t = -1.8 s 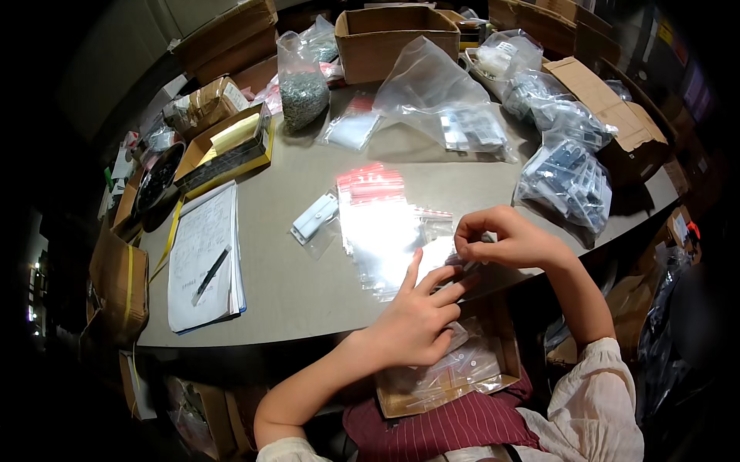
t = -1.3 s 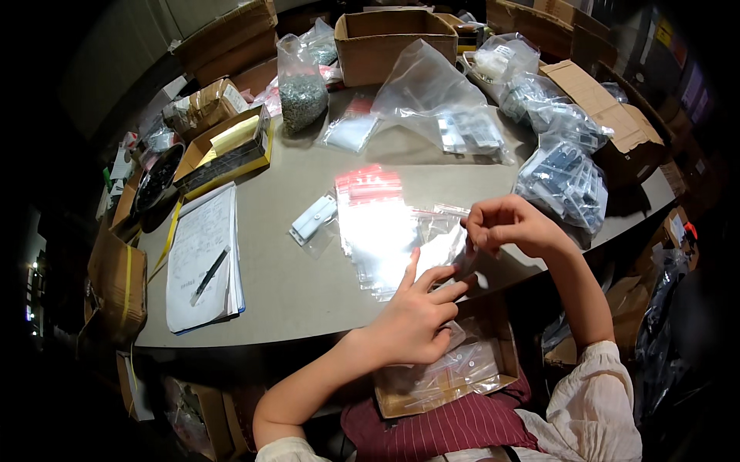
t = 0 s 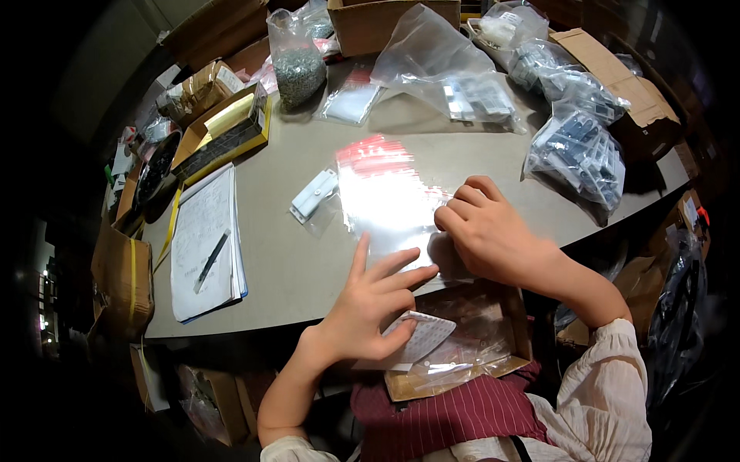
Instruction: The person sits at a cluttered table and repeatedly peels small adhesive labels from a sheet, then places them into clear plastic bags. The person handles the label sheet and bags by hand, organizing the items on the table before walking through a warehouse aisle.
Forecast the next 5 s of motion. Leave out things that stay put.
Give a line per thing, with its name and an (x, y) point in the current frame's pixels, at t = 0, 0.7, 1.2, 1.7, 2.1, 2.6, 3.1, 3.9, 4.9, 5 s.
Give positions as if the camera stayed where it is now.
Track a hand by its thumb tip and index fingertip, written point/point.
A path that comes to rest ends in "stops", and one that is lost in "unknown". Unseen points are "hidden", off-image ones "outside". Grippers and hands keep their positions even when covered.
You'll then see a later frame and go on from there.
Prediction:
white sheet of number labels: (410, 338) (411, 318) (407, 309) (415, 321) (416, 320) (417, 321) (422, 324) (422, 317) (412, 331) (410, 334)
clear zip bag with red strip: (445, 248) (470, 310) hidden hidden hidden hidden hidden hidden hidden hidden
clear zip bag with red strip: hidden hidden (417, 237) (434, 249) (456, 287) hidden hidden hidden hidden hidden
clear zip bag with red strip: hidden hidden hidden hidden (442, 241) (444, 254) (451, 294) hidden hidden hidden
clear zip bag with red strip: hidden hidden hidden hidden hidden hidden hidden hidden (461, 298) (470, 311)
left hand: (408, 324)/(398, 317) (396, 299)/(391, 287) (393, 292)/(398, 260) (402, 304)/(402, 298) (403, 306)/(399, 296) (402, 305)/(396, 297) (401, 305)/(403, 288) (405, 298)/(414, 263) (403, 315)/(396, 304) (402, 318)/(394, 307)
right hand: (454, 239)/(443, 222) (470, 302)/(456, 282) (452, 296)/(439, 285) (444, 241)/(441, 227) (478, 296)/(475, 263) (461, 242)/(465, 214) (497, 300)/(475, 266) (437, 299)/(432, 278) (469, 286)/(470, 263) (460, 278)/(463, 258)

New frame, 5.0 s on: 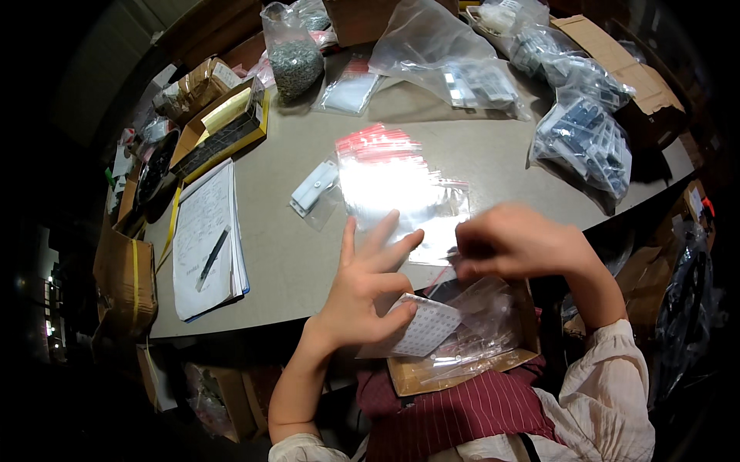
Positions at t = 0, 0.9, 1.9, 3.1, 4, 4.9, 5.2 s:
white sheet of number labels: (416, 327) (417, 321) (425, 310) (415, 297) (435, 303) (414, 316) (430, 303)
clear zip bag with red strip: (442, 224) (486, 303) hidden hidden hidden hidden hidden
clear zip bag with red strip: hidden (445, 236) (448, 238) (465, 269) hidden hidden hidden
left hand: (408, 310)/(400, 299) (405, 298)/(396, 290) (407, 292)/(407, 276) (386, 268)/(391, 241) (405, 288)/(402, 282) (405, 280)/(412, 272) (405, 274)/(412, 267)
right hand: (468, 269)/(471, 249) (482, 289)/(480, 260) (451, 241)/(456, 218) (478, 280)/(474, 266) (481, 261)/(475, 221) (432, 294)/(415, 282) (439, 218)/(439, 207)

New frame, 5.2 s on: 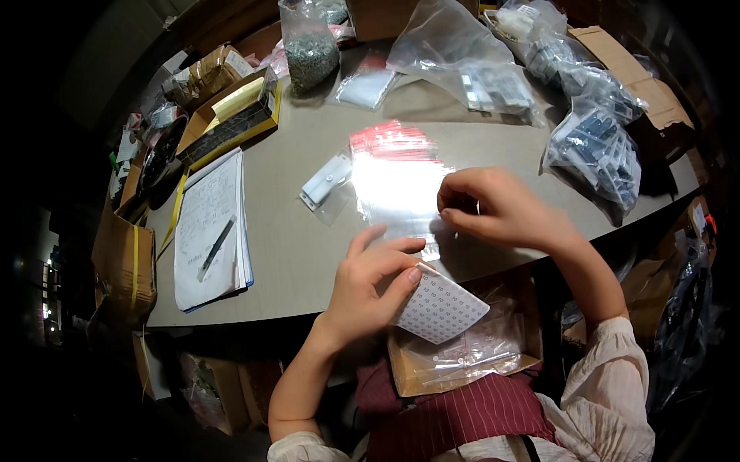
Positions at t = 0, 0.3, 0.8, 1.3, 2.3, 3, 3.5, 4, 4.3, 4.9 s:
white sheet of number labels: (438, 305) (434, 309) (431, 318) (425, 319) (442, 299) (432, 293) (429, 293) (446, 305) (449, 301) (440, 313)
clear zip bag with red strip: (457, 231) (458, 234) (462, 245) (472, 273) hidden hidden hidden hidden hidden hidden
clear zip bag with red strip: hidden hidden hidden hidden hidden hidden (433, 213) (458, 223) (493, 250) (485, 289)
left hand: (415, 275)/(422, 268) (409, 280)/(415, 274) (415, 285)/(415, 282) (398, 276)/(414, 267) (401, 276)/(397, 268) (406, 273)/(403, 262) (411, 273)/(406, 257) (426, 281)/(416, 272) (420, 292)/(423, 283) (409, 298)/(417, 282)
right hand: (451, 220)/(451, 209) (460, 218)/(471, 199) (459, 235)/(460, 221) (491, 288)/(495, 246) (466, 265)/(465, 251) (472, 276)/(455, 247) (474, 274)/(462, 266) (473, 209)/(477, 196) (472, 227)/(469, 214) (484, 259)/(497, 221)

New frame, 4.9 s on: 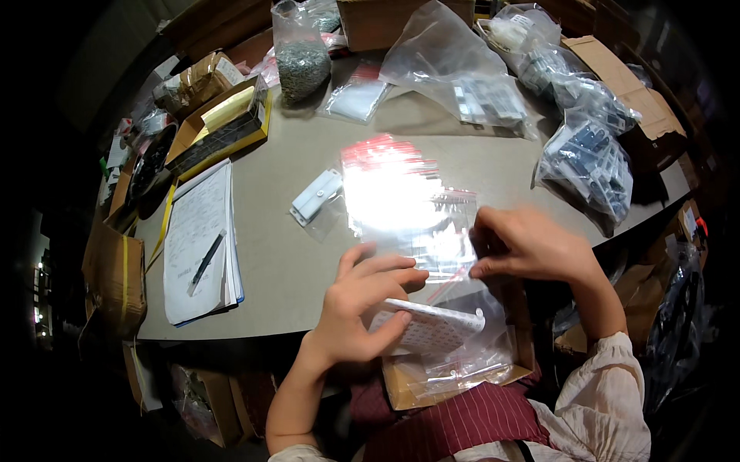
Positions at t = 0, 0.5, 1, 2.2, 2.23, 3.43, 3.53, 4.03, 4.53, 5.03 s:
white sheet of number labels: (432, 328) (423, 324) (414, 329) (426, 330) (429, 328) (427, 326) (426, 328) (416, 319) (438, 327) (433, 336)
clear zip bag with red strip: (449, 231) (449, 231) (449, 231) (457, 262) (460, 263) hidden hidden hidden hidden hidden
clear zip bag with red strip: hidden hidden hidden hidden hidden hidden hidden hidden (449, 264) (463, 274)
left hand: (401, 314)/(409, 298) (410, 306)/(419, 282) (413, 302)/(419, 282) (408, 315)/(418, 298) (407, 314)/(416, 298) (410, 301)/(410, 296) (409, 301)/(408, 294) (404, 290)/(404, 283) (418, 298)/(412, 293) (414, 302)/(410, 300)
right hand: (475, 274)/(488, 235) (459, 304)/(452, 285) (447, 322)/(436, 312) (466, 254)/(470, 231) (470, 256)/(474, 232) (431, 300)/(428, 282) (431, 300)/(428, 282) (444, 302)/(431, 286) (434, 220)/(440, 203) (463, 264)/(465, 245)

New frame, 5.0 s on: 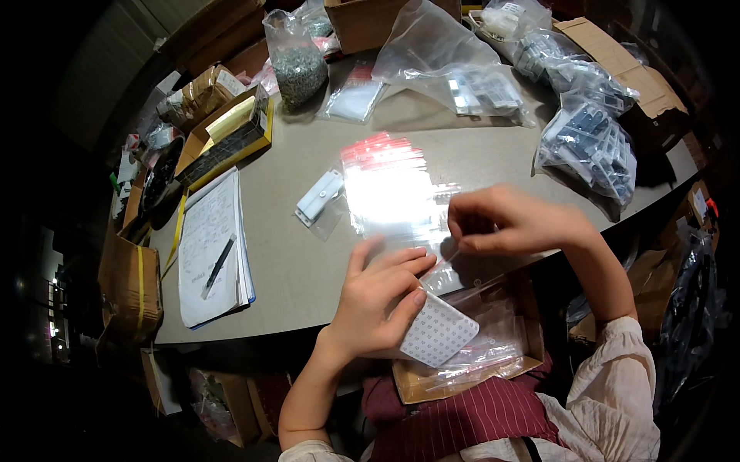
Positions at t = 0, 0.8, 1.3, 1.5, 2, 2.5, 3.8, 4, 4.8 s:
white sheet of number labels: (437, 329) (438, 315) (439, 318) (436, 317) (438, 319) (438, 318) (431, 311) (436, 306) (440, 321)
clear zip bag with red strip: (465, 266) (471, 294) hidden hidden hidden hidden hidden hidden hidden
clear zip bag with red strip: hidden hidden hidden hidden (449, 238) (459, 260) hidden hidden hidden
clear zip bag with red strip: hidden hidden hidden hidden hidden hidden (445, 231) (445, 231) (455, 252)
left hand: (417, 296)/(413, 294) (400, 286)/(405, 281) (412, 285)/(409, 281) (410, 279)/(407, 273) (424, 284)/(418, 283) (415, 281)/(413, 279) (411, 281)/(405, 278) (413, 282)/(407, 277) (420, 300)/(414, 297)
right hand: (464, 256)/(465, 237) (492, 305)/(477, 265) (432, 282)/(431, 260) (435, 284)/(434, 264) (443, 222)/(448, 219) (483, 270)/(487, 227) (477, 289)/(473, 276) (468, 251)/(464, 236) (461, 247)/(456, 231)

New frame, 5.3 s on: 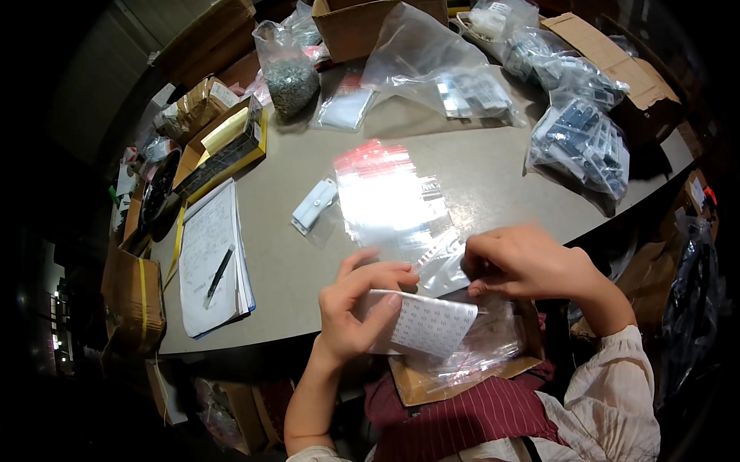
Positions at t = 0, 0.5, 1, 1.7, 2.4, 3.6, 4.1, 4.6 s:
white sheet of number labels: (427, 325) (419, 303) (440, 312) (419, 321) (425, 291) (431, 311) (470, 318) (449, 305)
clear zip bag with red strip: (453, 271) (442, 260) hidden hidden hidden hidden hidden hidden
clear zip bag with red strip: hidden (421, 221) (446, 238) (484, 306) hidden hidden hidden hidden
clear zip bag with red strip: hidden hidden hidden hidden hidden (400, 206) (456, 241) (454, 255)
left hand: (396, 298)/(401, 290) (388, 280)/(386, 267) (408, 288)/(410, 275) (378, 295)/(384, 290) (400, 283)/(388, 268) (399, 282)/(396, 274) (441, 305)/(446, 286) (420, 289)/(417, 275)
right hand: (474, 284)/(480, 264) (473, 284)/(474, 269) (448, 229)/(449, 218) (494, 293)/(478, 268) (460, 272)/(441, 240) (464, 276)/(452, 264) (466, 225)/(461, 217) (481, 258)/(482, 238)

